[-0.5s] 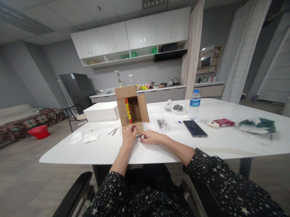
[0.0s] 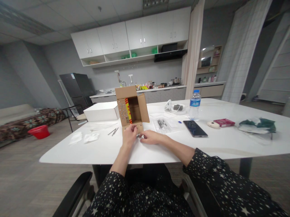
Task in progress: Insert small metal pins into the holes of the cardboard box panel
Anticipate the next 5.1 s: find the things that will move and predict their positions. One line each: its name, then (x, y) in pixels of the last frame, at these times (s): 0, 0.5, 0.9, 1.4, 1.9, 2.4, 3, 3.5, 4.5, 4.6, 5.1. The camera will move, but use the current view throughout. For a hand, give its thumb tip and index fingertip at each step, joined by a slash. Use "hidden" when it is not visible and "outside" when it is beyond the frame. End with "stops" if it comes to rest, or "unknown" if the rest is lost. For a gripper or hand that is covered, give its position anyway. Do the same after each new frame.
left hand: (136, 128)/(137, 127) (136, 127)/(137, 127) (136, 127)/(137, 126) (138, 130)/(140, 130) (139, 131)/(141, 131) (139, 131)/(141, 131) (139, 131)/(141, 131) (138, 134)/(140, 133) stops

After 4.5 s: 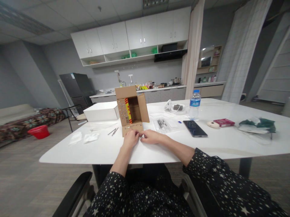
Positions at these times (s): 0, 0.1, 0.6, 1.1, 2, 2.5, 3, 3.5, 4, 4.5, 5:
left hand: (139, 134)/(139, 134) (139, 133)/(139, 134) (138, 134)/(139, 135) (138, 133)/(138, 134) (138, 132)/(139, 132) (138, 130)/(139, 131) (140, 128)/(139, 130) (142, 129)/(140, 131) stops

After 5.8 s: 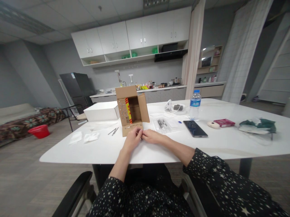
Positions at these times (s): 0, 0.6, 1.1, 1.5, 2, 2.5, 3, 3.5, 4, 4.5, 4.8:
left hand: (142, 131)/(142, 132) (141, 130)/(141, 132) (140, 129)/(139, 130) (138, 127)/(138, 128) (139, 130)/(139, 131) (139, 131)/(140, 131) (138, 132)/(139, 132) (137, 134)/(138, 134) stops

